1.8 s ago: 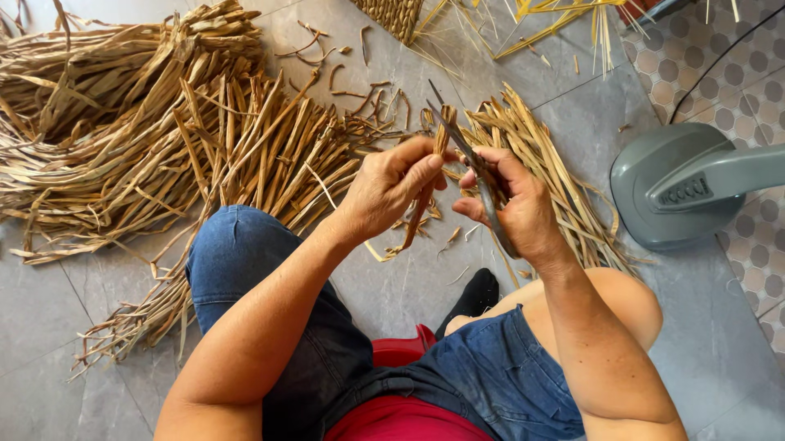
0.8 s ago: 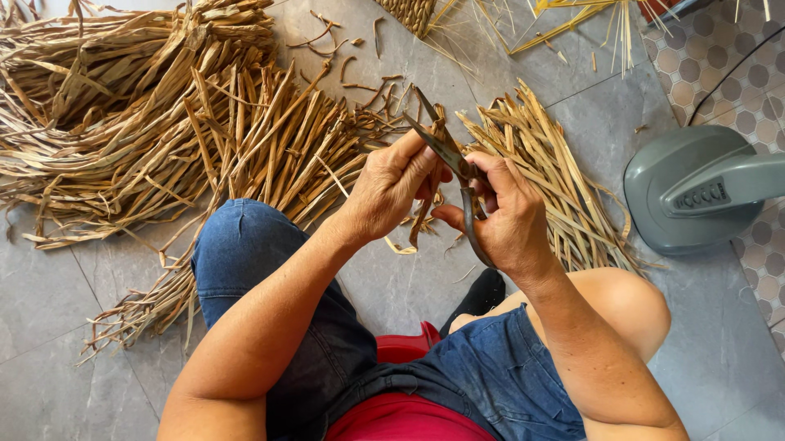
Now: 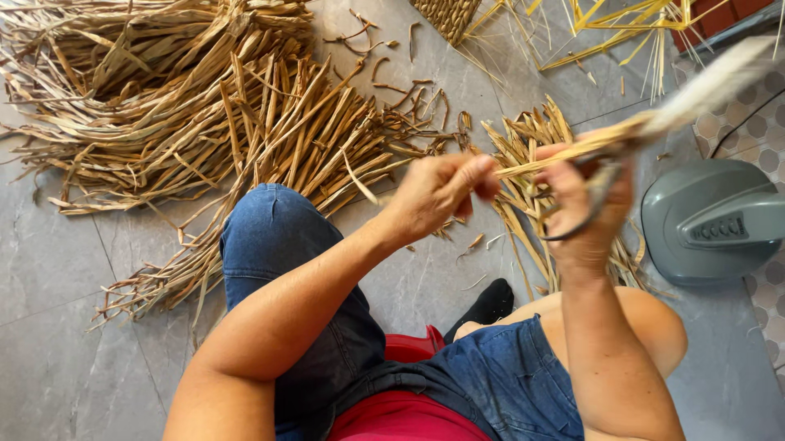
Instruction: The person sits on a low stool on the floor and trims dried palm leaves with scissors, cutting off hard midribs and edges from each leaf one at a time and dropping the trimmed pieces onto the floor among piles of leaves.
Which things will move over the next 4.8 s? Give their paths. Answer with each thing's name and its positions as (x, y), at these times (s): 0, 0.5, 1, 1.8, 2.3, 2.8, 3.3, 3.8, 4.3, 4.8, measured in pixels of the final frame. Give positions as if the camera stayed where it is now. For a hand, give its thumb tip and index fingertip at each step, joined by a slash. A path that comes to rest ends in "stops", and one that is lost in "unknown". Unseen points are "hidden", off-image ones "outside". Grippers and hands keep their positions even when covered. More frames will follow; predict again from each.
large metal scissors: (638, 135) (662, 142) (571, 160) (542, 179) (553, 177) (553, 166) (521, 163) (660, 184) (655, 138) (646, 132)
dried leaf strip with bent tip: (503, 173) (471, 154) (444, 88) (485, 198) (481, 189) (473, 191) (502, 199) (623, 125) (631, 189) hidden
left hand: (493, 162)/(500, 188) (379, 66)/(393, 63) (447, 161)/(452, 173) (437, 235)/(429, 235) (432, 228)/(417, 227) (431, 211)/(414, 211) (517, 268)/(515, 254) (445, 263)/(449, 252) (403, 212)/(397, 202) (340, 161)/(333, 150)
right hand: (556, 165)/(584, 145) (595, 191)/(602, 165) (540, 195)/(557, 154) (523, 206)/(523, 173) (534, 198)/(540, 168) (533, 179)/(531, 179) (493, 187)/(492, 177) (654, 190)/(657, 168) (645, 175)/(669, 129) (640, 170)/(662, 121)

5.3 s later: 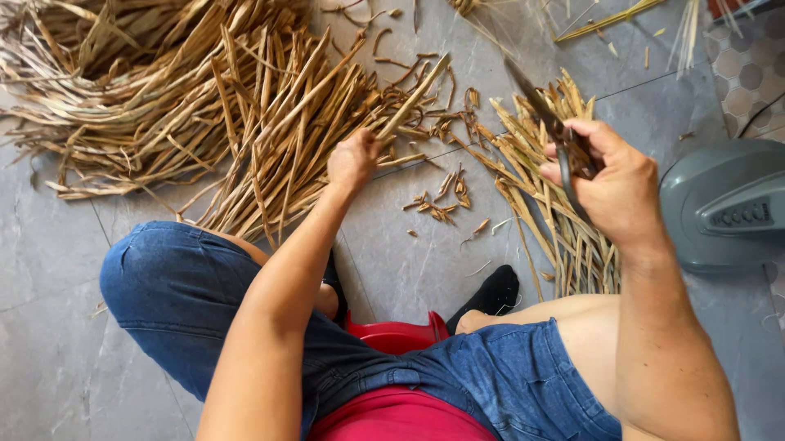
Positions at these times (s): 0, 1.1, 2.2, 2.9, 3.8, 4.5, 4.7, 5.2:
large metal scissors: (559, 135) (605, 125) (506, 147) (501, 152) (781, 118) (689, 144) (650, 156) (612, 140)
long brown dried leaf strip: (386, 131) (496, 169) (449, 181) (450, 189) (557, 147) (455, 86) (480, 125) (423, 119)
left hand: (386, 137)/(375, 138) (520, 176)/(523, 155) (468, 113)/(460, 101) (472, 117)/(460, 92) (497, 151)/(519, 161) (460, 124)/(466, 139) (473, 163)/(473, 171) (445, 158)/(451, 170)
right hand: (544, 168)/(562, 124) (535, 164)/(584, 117) (467, 197)/(508, 135) (468, 187)/(498, 145) (745, 92)/(764, 82) (649, 157)/(683, 115) (627, 156)/(634, 118) (579, 155)/(597, 126)

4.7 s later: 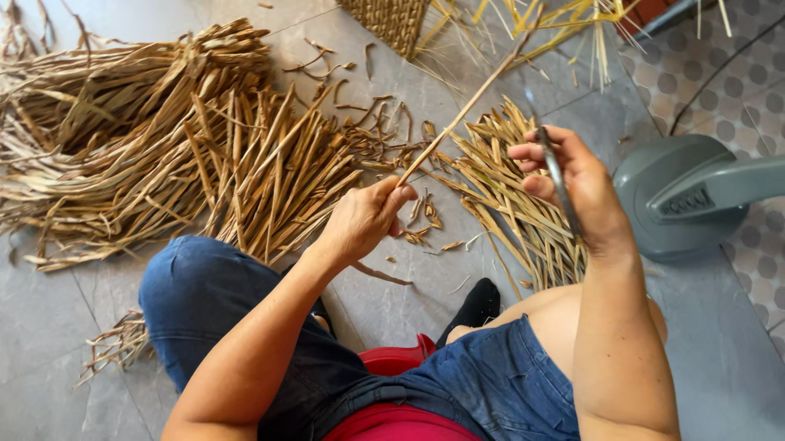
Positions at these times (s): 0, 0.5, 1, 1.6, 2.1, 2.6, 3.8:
large metal scissors: (552, 165) (516, 156) (535, 161) (589, 338) (650, 244) (641, 188) (671, 185)
long brown dried leaf strip: (423, 157) (375, 157) (441, 178) (542, 215) stops
grey-green electric fan: (684, 198) (684, 198) (684, 198) (684, 198) (684, 198) (698, 194) (728, 182)
left hand: (407, 190)/(411, 197) (382, 189)/(391, 198) (420, 148)/(424, 119) (409, 116)/(418, 110) (426, 113)/(430, 105) (423, 122)/(424, 117) (470, 117)/(470, 114)
right hand: (534, 168)/(533, 136) (492, 172)/(503, 146) (520, 133)/(524, 111) (604, 318)/(588, 312) (628, 234)/(652, 236) (631, 196)/(653, 183) (682, 182)/(683, 177)

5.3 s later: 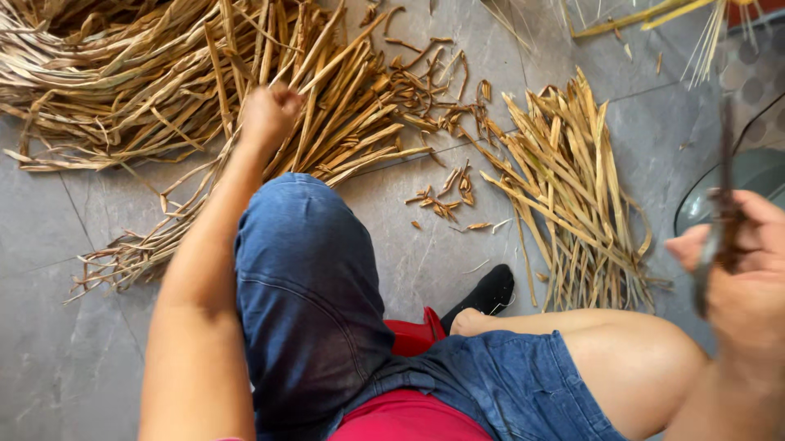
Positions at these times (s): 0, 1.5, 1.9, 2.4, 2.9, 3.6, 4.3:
large metal scissors: (722, 214) (767, 280) (656, 272) (562, 255) (552, 258) (577, 260) (616, 330)
tapered tan dried leaf strip: (294, 92) (545, 256) (523, 262) (497, 283) (496, 298) (486, 276) (460, 208)
left hand: (305, 93)/(305, 91) (474, 298)/(478, 276) (564, 291)/(548, 269) (538, 256)/(536, 248) (536, 257)/(527, 255) (521, 249)/(524, 254) (480, 185)/(493, 166)
right hand: (673, 246)/(719, 205) (655, 281)/(720, 253) (570, 292)/(627, 254) (503, 298)/(560, 242) (504, 300)/(538, 255) (522, 270)/(553, 245) (545, 342)/(561, 304)

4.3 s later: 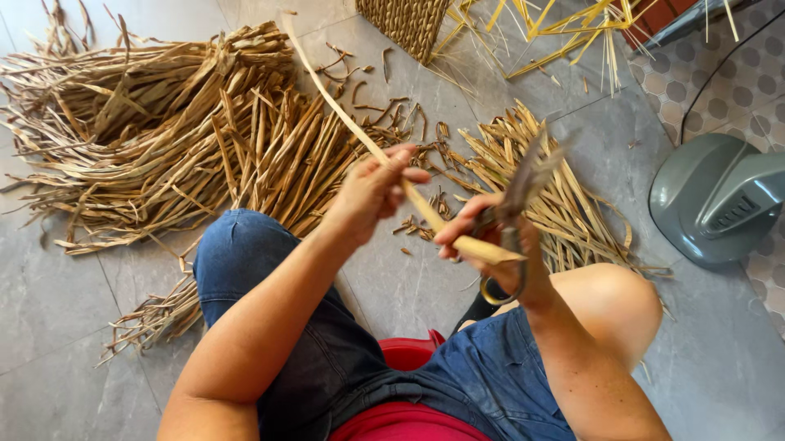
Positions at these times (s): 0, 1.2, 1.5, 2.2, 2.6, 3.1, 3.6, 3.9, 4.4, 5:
large metal scissors: (510, 220) (492, 183) (485, 186) (587, 131) (623, 189) (549, 163) (578, 110) (599, 113) (689, 135) (658, 140)
tapered tan dried leaf strip: (399, 178) (375, 187) (400, 132) (590, 113) (573, 181) hidden hidden hidden hidden hidden
long thin dried leaf strip: hidden hidden hidden hidden hidden (307, 187) (455, 160) (473, 193) (518, 153) (520, 153)
loose bundle of dried leaves: (282, 172) (282, 172) (282, 172) (282, 172) (282, 172) (282, 172) (282, 172) (282, 172) (298, 178) (288, 166)
left hand: (402, 151)/(417, 144) (378, 188)/(377, 190) (389, 160)/(387, 152) (405, 202)/(403, 192) (325, 168)/(322, 169) (333, 202)/(316, 184) (442, 178)/(442, 172) (443, 235)/(441, 213) (320, 216)/(323, 211) (274, 199)/(273, 191)
right hand: (465, 245)/(468, 213) (478, 202)/(477, 192) (485, 195)/(468, 198) (600, 150)/(601, 132) (609, 213)/(618, 190) (559, 187)/(557, 154) (542, 131)/(564, 109) (554, 128)/(585, 107) (682, 104)/(693, 103) (691, 123)/(704, 122)

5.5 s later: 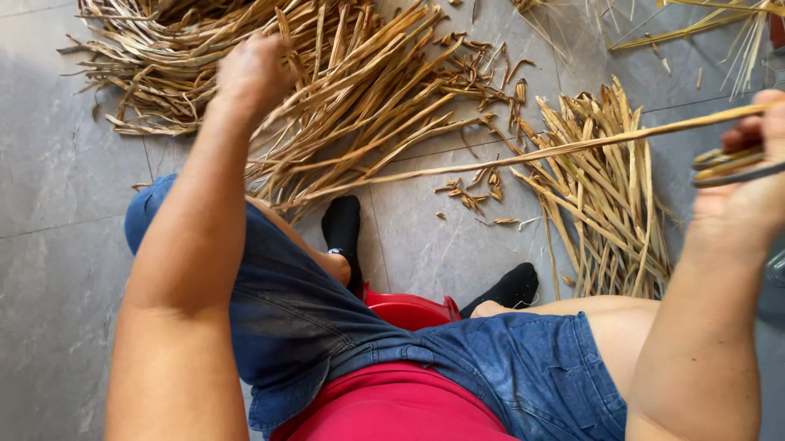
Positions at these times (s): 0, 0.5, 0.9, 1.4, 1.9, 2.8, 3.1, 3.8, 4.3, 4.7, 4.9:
large metal scissors: (736, 165) (621, 116) (542, 141) (533, 137) (541, 135) (527, 170) (417, 193) (502, 183) (554, 153) (537, 179) (537, 165)
long thin dried leaf strip: (540, 154) (499, 179) (481, 167) (476, 174) (477, 165) (371, 43) (410, 67) (410, 121) (512, 208) (475, 232) (467, 168)
left hand: (304, 77)/(298, 46) (554, 144)/(543, 140) (529, 101)/(525, 116) (528, 108)/(517, 129) (522, 103)/(526, 108) (386, 26)/(399, 48) (420, 49)/(428, 69) (432, 60)/(433, 54) (498, 229)/(517, 192) (493, 211)/(503, 192) (504, 239)/(518, 219)
right hand: (736, 107)/(764, 106) (557, 127)/(602, 105) (496, 180)/(539, 127) (491, 173)/(524, 134) (492, 165)/(517, 134) (509, 150)/(510, 141) (402, 225)/(422, 187) (476, 184)/(485, 175) (521, 146)/(540, 135) (513, 179)/(517, 182) (506, 179)/(517, 169)

